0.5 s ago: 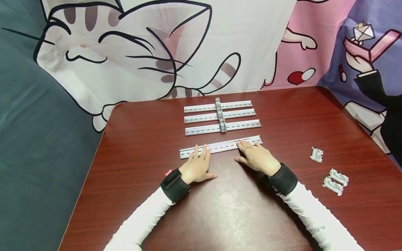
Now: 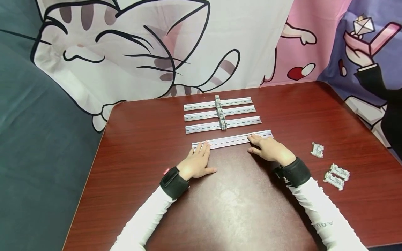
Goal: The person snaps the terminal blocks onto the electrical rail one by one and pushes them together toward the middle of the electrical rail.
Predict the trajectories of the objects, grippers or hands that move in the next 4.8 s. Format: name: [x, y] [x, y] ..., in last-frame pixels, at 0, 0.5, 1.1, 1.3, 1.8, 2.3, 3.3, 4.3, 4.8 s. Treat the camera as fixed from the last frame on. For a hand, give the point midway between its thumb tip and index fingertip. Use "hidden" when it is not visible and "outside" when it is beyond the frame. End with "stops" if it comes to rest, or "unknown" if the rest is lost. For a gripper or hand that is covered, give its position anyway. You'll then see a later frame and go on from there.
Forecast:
small gray terminal block: [317, 150] [317, 150] [301, 146] [292, 144] [232, 147] [197, 149] stops
long gray terminal block: [340, 172] [340, 172] [340, 172] [340, 172] [340, 172] [340, 172] [340, 172] [334, 171] [331, 170]
left hand: [209, 156] [201, 160] [200, 160] [199, 160] [196, 164] [196, 168] [195, 168] [197, 164] [197, 164]

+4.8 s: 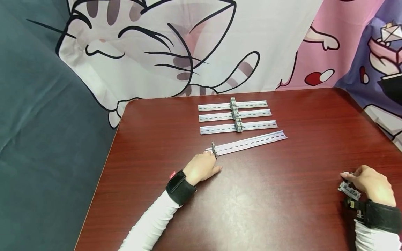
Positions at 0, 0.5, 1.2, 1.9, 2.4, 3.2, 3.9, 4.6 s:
long gray terminal block: [352, 179] [335, 168] [313, 153] [258, 143] [229, 143] [222, 147] stops

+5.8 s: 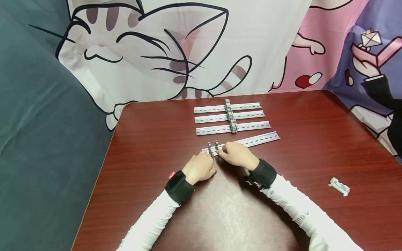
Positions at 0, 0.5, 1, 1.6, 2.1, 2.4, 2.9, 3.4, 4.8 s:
long gray terminal block: [339, 186] [339, 186] [333, 178] [292, 155] [269, 135] [267, 135] [264, 137] [263, 136] [255, 139]

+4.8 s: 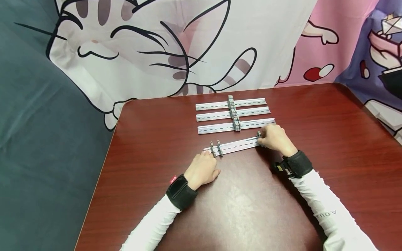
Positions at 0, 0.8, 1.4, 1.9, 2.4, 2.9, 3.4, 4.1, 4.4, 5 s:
small gray terminal block: [212, 149] [212, 149] [212, 149] [212, 149] [212, 149] [212, 149] [212, 149] [213, 149] [219, 147] [236, 144]
long gray terminal block: [220, 149] [220, 149] [219, 147] [224, 146] [236, 143] [243, 142] [243, 142] [244, 143] [244, 143] hidden
long gray terminal block: [259, 139] [245, 142] [246, 142] [246, 142] [246, 142] [246, 142] [246, 142] [246, 142] [246, 142] hidden
right hand: [257, 140] [241, 141] [217, 152] [223, 151] [236, 147] [244, 146] [236, 145] [212, 154] [218, 153] [235, 149]

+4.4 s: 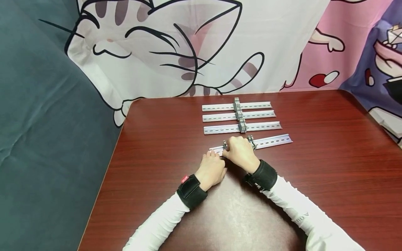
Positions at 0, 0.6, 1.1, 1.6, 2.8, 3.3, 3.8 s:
small gray terminal block: [225, 147] [242, 144] [246, 143] [248, 142] [248, 145] [243, 142] [243, 141]
left hand: [218, 168] [218, 168] [218, 168] [218, 168] [217, 163] [218, 158] [218, 153]
right hand: [224, 152] [241, 149] [247, 149] [249, 148] [270, 146] [266, 146] [265, 145]

